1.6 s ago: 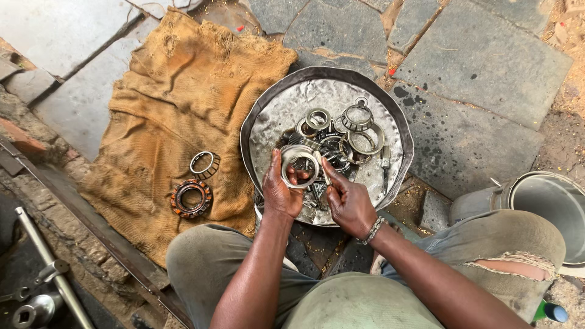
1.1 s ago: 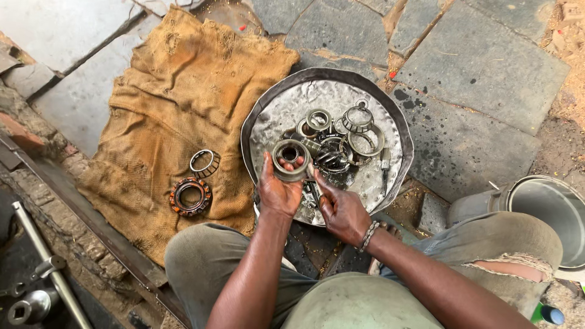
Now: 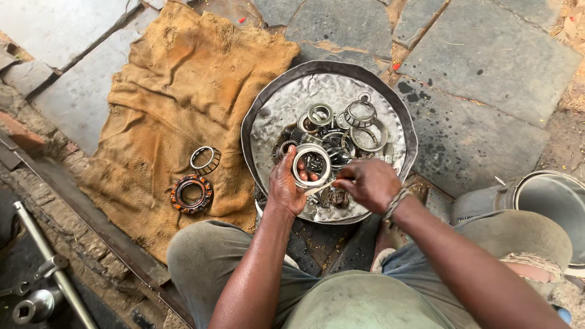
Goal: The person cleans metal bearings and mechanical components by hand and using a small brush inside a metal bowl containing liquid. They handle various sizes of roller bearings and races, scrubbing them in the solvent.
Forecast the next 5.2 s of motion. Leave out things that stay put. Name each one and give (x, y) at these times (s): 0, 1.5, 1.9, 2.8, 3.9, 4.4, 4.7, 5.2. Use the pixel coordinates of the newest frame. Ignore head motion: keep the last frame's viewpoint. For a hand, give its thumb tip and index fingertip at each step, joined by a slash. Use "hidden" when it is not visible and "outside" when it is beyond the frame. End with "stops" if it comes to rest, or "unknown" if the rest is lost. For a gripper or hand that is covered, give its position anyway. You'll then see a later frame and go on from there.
steel bearing race ring: (311, 166) (319, 163) (314, 162) (312, 172) (312, 170) (308, 168) (301, 162) (292, 166)
cream toothbrush: (327, 186) (335, 195) (329, 193) (334, 170) (350, 174) (347, 175) (336, 174) (355, 189)
left hand: (290, 148)/(298, 164) (294, 153)/(314, 151) (291, 156)/(309, 152) (294, 157)/(306, 151) (289, 150)/(305, 153) (285, 148)/(299, 156) (271, 149)/(286, 168) (265, 159)/(282, 158)
right hand: (335, 183)/(339, 179) (343, 200)/(343, 200) (332, 196)/(341, 202) (342, 172)/(350, 174) (353, 180)/(363, 185) (351, 177)/(355, 187) (339, 182)/(344, 186) (360, 198)/(359, 196)

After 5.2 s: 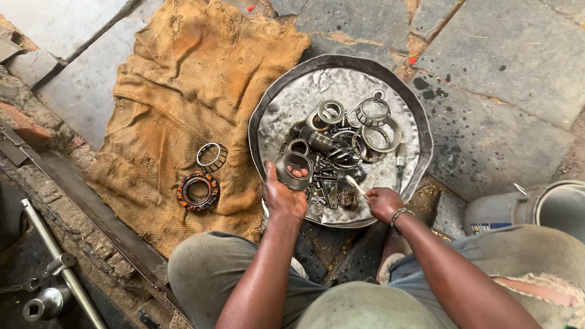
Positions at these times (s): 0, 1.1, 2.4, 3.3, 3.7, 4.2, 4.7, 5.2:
steel bearing race ring: (294, 171) (309, 172) (317, 169) (304, 171) (300, 171) (309, 168) (314, 164) (324, 160)
cream toothbrush: (360, 190) (323, 190) (331, 170) (333, 181) (329, 188) (343, 175) (356, 200) (354, 217)
left hand: (266, 164)/(284, 162) (281, 161)/(309, 160) (304, 158)/(307, 157) (280, 156)/(293, 168) (275, 154)/(288, 167) (279, 152)/(299, 146) (322, 172)/(306, 142) (328, 172)/(317, 144)
right hand: (365, 200)/(365, 197) (344, 207)/(324, 184) (360, 201)/(349, 183) (347, 209)/(337, 178) (343, 214)/(335, 189) (352, 194)/(350, 168) (356, 187)/(343, 164) (349, 194)/(332, 178)

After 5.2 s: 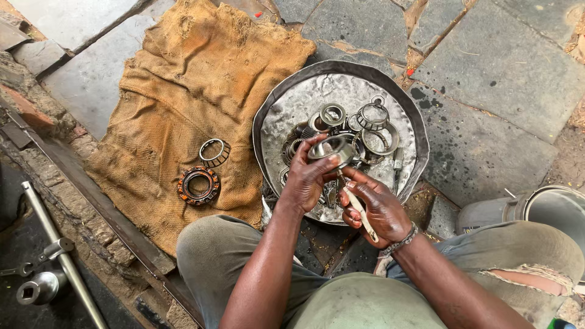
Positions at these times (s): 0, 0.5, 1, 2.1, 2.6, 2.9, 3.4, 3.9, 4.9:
steel bearing race ring: (330, 152) (317, 154) (317, 156) (324, 162) (304, 164) (315, 170) (308, 164) (321, 167) (321, 167)
cream toothbrush: (357, 206) (329, 157) (321, 179) (330, 171) (363, 197) (361, 185) (340, 173) (325, 184) (329, 186)
left hand: (334, 163)/(323, 138) (305, 141)/(315, 139) (305, 150)/(310, 146) (316, 151)/(320, 154) (291, 155)/(297, 156) (308, 164)/(315, 162) (297, 152)/(303, 150) (313, 157)/(318, 154) (307, 148)/(315, 154)
right hand: (354, 183)/(338, 169) (355, 187)/(332, 156) (331, 193)/(323, 184) (337, 190)/(327, 173) (366, 204)/(362, 191) (362, 196)/(360, 191) (357, 184)/(342, 171) (330, 200)/(318, 176) (343, 201)/(325, 182)

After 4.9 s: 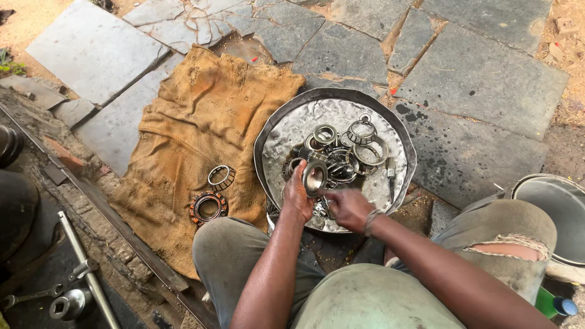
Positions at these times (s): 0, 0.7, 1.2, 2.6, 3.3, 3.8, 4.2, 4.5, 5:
steel bearing race ring: (315, 177) (314, 177) (311, 170) (344, 174) (338, 178) (337, 179) (337, 180) (330, 182) (331, 188)
cream toothbrush: (324, 193) (321, 177) (329, 196) (336, 175) (355, 190) (356, 194) (354, 199) (350, 186) (348, 190)
left hand: (301, 162)/(310, 168) (296, 163)/(313, 162) (289, 168)/(312, 160) (342, 184)/(339, 162) (341, 195)/(332, 158) (340, 197)/(332, 159) (340, 198)/(335, 160) (326, 174)/(331, 162) (320, 169)/(328, 168)
right hand: (337, 204)/(320, 189) (340, 199)/(322, 181) (324, 183)/(311, 172) (351, 187)/(347, 191) (360, 192)/(353, 182) (362, 193)/(355, 186) (359, 198)/(355, 194) (359, 190)/(350, 185) (354, 195)/(347, 193)

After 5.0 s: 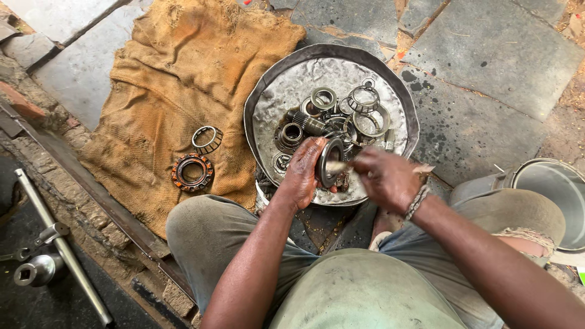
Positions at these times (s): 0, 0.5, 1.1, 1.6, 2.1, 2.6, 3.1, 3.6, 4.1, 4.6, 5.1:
steel bearing race ring: (330, 164) (328, 167) (328, 166) (319, 163) (320, 161) (325, 165) (323, 166) (308, 155) (306, 153) (304, 159) (315, 153)
cream toothbrush: (347, 166) (340, 170) (334, 185) (332, 182) (338, 170) (335, 166) (330, 177) (356, 161) (355, 178) (342, 177) (305, 157)
left hand: (320, 142)/(328, 141) (321, 142)/(326, 143) (320, 140)/(333, 144) (304, 138)/(319, 140) (304, 136)/(320, 140) (322, 148)/(326, 141) (321, 142)/(330, 142) (286, 135)/(308, 139) (286, 136)/(307, 139) (294, 143)/(301, 143) (291, 139)/(314, 143)
right hand: (354, 172)/(347, 170) (348, 171)/(343, 172) (342, 186)/(339, 185) (340, 183)/(336, 181) (343, 176)/(336, 163) (336, 175)/(331, 172) (339, 176)/(335, 188) (365, 165)/(363, 172) (362, 186)/(357, 181) (351, 189)/(342, 180) (327, 178)/(315, 160)

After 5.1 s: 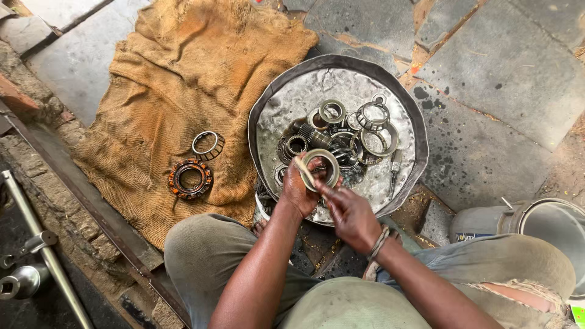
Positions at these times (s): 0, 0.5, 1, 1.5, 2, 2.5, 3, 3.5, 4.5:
cream toothbrush: (310, 176) (316, 175) (330, 164) (319, 176) (333, 164) (319, 176) (331, 161) (320, 176) (347, 156)
right hand: (330, 200)/(320, 181) (344, 197)/(332, 175) (343, 197)/(333, 174) (344, 203)/(329, 176) (349, 201)/(336, 180) (346, 201)/(332, 175) (347, 199)/(331, 171) (347, 200)/(332, 174) (362, 190)/(359, 167)

